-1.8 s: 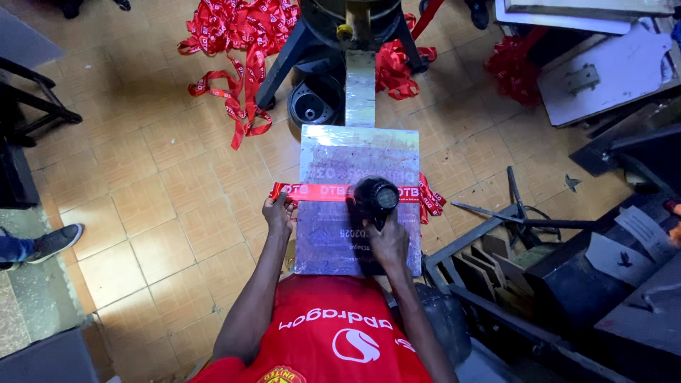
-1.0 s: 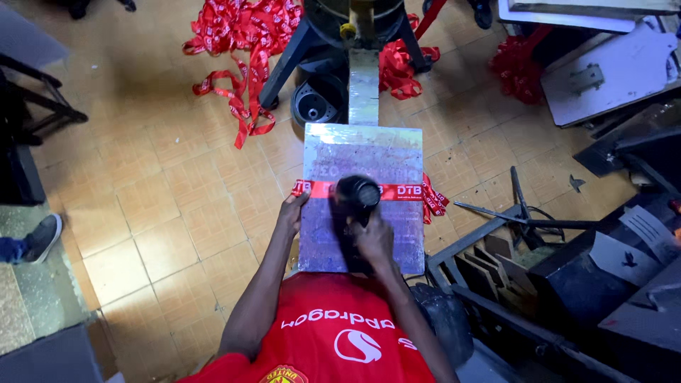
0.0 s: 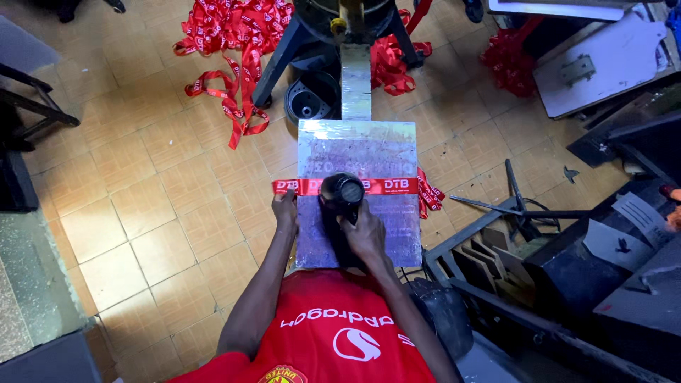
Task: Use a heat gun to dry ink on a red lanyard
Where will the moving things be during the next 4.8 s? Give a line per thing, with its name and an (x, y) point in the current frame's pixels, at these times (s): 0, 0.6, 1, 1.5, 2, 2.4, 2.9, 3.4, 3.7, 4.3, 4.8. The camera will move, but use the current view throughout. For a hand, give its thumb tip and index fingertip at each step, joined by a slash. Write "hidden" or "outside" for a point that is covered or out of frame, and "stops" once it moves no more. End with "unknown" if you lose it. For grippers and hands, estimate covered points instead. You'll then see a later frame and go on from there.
black hair dryer (heat gun): (342, 195) (382, 192) (401, 196) (401, 192) (363, 192) (360, 192) (364, 192) (381, 192) (356, 193) (359, 194) (368, 206)
red DTB lanyard: (364, 186) (346, 185) (351, 186) (351, 189) (338, 188) (332, 189) (337, 188) (348, 189) (332, 188) (332, 188) (352, 186)
left hand: (293, 187)/(293, 192) (346, 219)/(334, 194) (347, 222)/(334, 195) (313, 206)/(289, 196) (300, 177)/(300, 187) (281, 183)/(281, 184) (295, 192)/(282, 188) (303, 185)/(296, 170) (305, 183)/(293, 185) stops
right hand: (341, 217)/(356, 209) (371, 215)/(388, 209) (385, 215)/(404, 210) (385, 209)/(405, 203) (356, 214)/(372, 208) (354, 213)/(371, 208) (356, 211)/(373, 208) (371, 214)/(387, 209) (353, 215)/(367, 210) (357, 218)/(371, 209) (371, 227)/(383, 224)

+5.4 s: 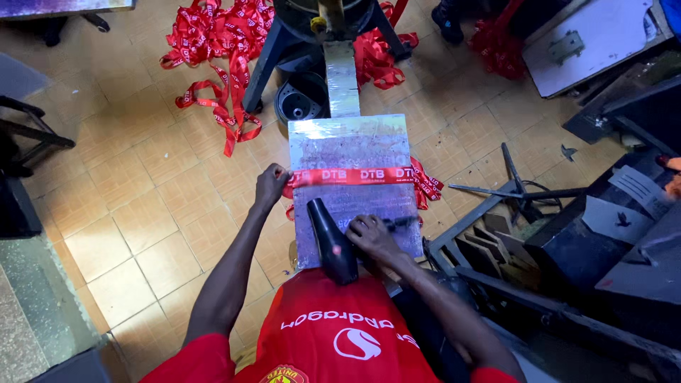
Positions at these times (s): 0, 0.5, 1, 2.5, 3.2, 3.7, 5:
black hair dryer (heat gun): (336, 248) (339, 245) (339, 245) (339, 245) (339, 245) (339, 245) (341, 208)
red DTB lanyard: (351, 176) (351, 177) (370, 170) (329, 178) (336, 175) (339, 173) (351, 172)
left hand: (291, 171)/(286, 174) (292, 171)/(291, 175) (293, 157)/(293, 156) (230, 180)/(228, 181) (243, 180)/(242, 183) (250, 180)/(245, 173) (310, 200)/(305, 182)
right hand: (350, 237)/(347, 232) (364, 240)/(351, 221) (310, 171)/(309, 165) (424, 178)/(421, 176) (419, 169)/(425, 170) (414, 161)/(426, 157) (364, 225)/(364, 213)

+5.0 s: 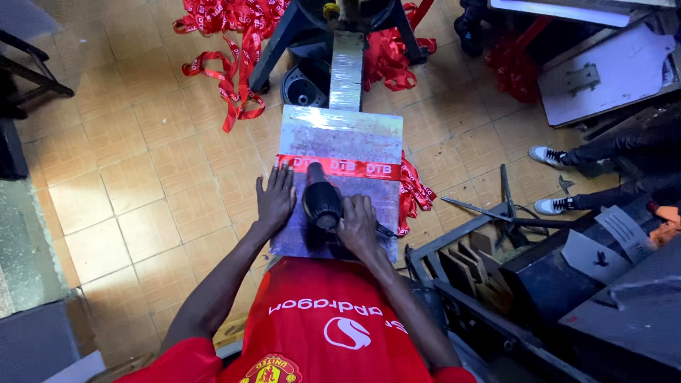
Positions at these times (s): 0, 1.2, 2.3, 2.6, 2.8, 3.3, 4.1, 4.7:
black hair dryer (heat gun): (322, 201) (317, 179) (364, 180) (361, 178) (332, 182) (329, 184) (344, 181) (357, 181)
red DTB lanyard: (340, 167) (343, 165) (329, 164) (326, 164) (347, 165) (348, 165) (330, 164) (338, 166)
left hand: (295, 188)/(292, 169) (298, 192)/(300, 172) (324, 189)/(317, 163) (324, 187)/(319, 162) (318, 185)/(317, 160) (320, 185)/(316, 160) (324, 183)/(317, 160) (339, 185)/(340, 166)
right hand: (342, 222)/(344, 210) (320, 205)/(331, 197) (347, 200)/(354, 203) (343, 197)/(351, 201) (324, 202)/(337, 203) (325, 204)/(339, 201) (335, 203)/(348, 202) (346, 200)/(360, 201)

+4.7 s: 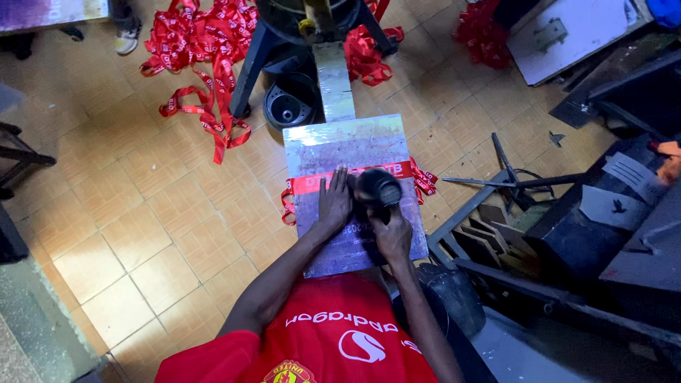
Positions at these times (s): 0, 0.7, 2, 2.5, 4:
black hair dryer (heat gun): (377, 189) (410, 189) (428, 184) (385, 191) (349, 189)
red DTB lanyard: (349, 177) (348, 180) (352, 179) (357, 179) (365, 175)
left hand: (354, 195)/(351, 176) (377, 196)/(371, 176) (392, 193)/(385, 172) (359, 195)/(352, 172) (307, 177)/(298, 180)
right hand: (371, 210)/(384, 207) (401, 207)/(412, 204) (419, 205)/(428, 203) (380, 211)/(390, 209) (348, 209)/(358, 206)

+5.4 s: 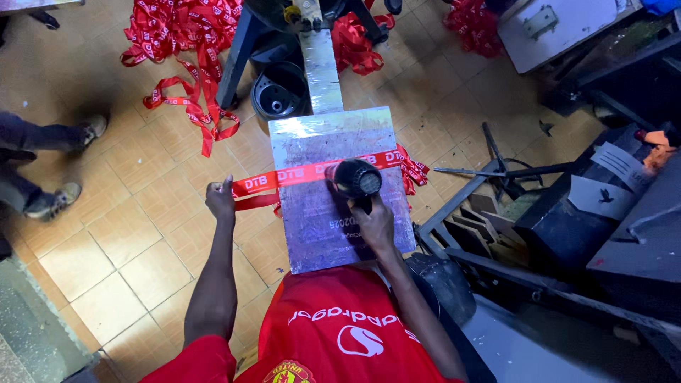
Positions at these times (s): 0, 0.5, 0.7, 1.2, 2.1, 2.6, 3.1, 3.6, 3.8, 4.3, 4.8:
black hair dryer (heat gun): (355, 180) (354, 178) (351, 177) (351, 177) (357, 178) (387, 174) (411, 173) (362, 182) (364, 179) (362, 179) (341, 178)
red DTB lanyard: (317, 172) (321, 172) (321, 170) (319, 173) (326, 171) (340, 169) (346, 167) (336, 171) (335, 170) (330, 172) (365, 166)
left hand: (230, 175)/(225, 187) (287, 168)/(267, 159) (281, 156)/(279, 163) (257, 163)/(262, 179) (299, 163)/(266, 156) (304, 163)/(274, 150) (303, 162)/(273, 151) (305, 162)/(272, 154) stops
right hand: (351, 201)/(363, 195) (347, 200)/(357, 200) (346, 197)/(355, 198) (344, 198)/(355, 195) (350, 199)/(361, 196) (377, 195)/(387, 192) (397, 196)/(404, 196) (358, 202)/(370, 197) (360, 199)/(371, 196) (356, 201)/(364, 196) (336, 200)/(348, 194)

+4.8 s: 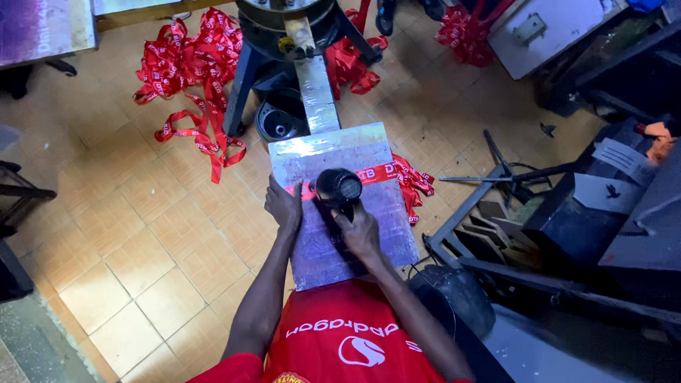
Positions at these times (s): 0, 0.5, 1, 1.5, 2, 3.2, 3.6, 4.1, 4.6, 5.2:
black hair dryer (heat gun): (338, 188) (403, 178) (325, 198) (379, 181) (331, 186) (315, 203) (309, 200) (325, 196) (318, 192) (333, 189)
red DTB lanyard: (363, 177) (342, 181) (351, 178) (336, 184) (311, 190) (342, 180) (339, 180) (349, 178) (348, 182) (309, 193)
left hand: (302, 181)/(270, 175) (299, 180)/(268, 176) (300, 180)/(273, 178) (281, 182)/(276, 180) (268, 188)/(282, 191) (281, 197)/(281, 204) (273, 191)/(271, 193) (265, 200)/(263, 198) (259, 205)/(257, 204) (251, 203)/(251, 202)
right hand: (335, 210)/(347, 204) (394, 199)/(403, 197) (327, 220)/(338, 211) (370, 206)/(381, 201) (330, 208)/(341, 203) (320, 224)/(332, 218) (312, 223)/(324, 217) (325, 216)/(336, 210) (319, 213)/(331, 209) (332, 209)/(345, 206)

